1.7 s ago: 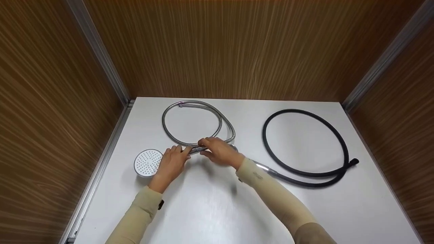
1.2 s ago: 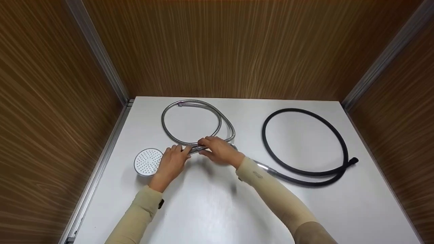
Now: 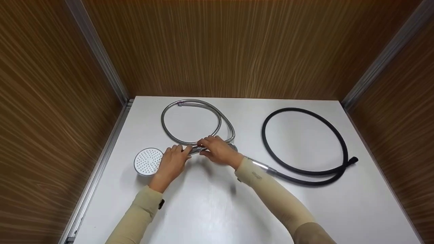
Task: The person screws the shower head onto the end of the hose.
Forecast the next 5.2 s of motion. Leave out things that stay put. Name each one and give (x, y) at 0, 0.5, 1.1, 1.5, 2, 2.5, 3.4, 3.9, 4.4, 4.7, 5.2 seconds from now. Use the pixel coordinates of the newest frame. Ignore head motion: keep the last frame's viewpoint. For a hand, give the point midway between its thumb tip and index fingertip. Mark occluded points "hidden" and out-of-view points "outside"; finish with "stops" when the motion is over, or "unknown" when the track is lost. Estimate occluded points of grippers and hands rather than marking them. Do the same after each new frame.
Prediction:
chrome shower head with white round face: (153, 161) (152, 161) (152, 160) (153, 162) (152, 161) (153, 161) (155, 165) (159, 168) stops
right hand: (203, 148) (203, 148) (202, 147) (204, 148) (203, 147) (203, 148) (204, 152) (209, 156) (213, 153) (215, 150) (216, 149)

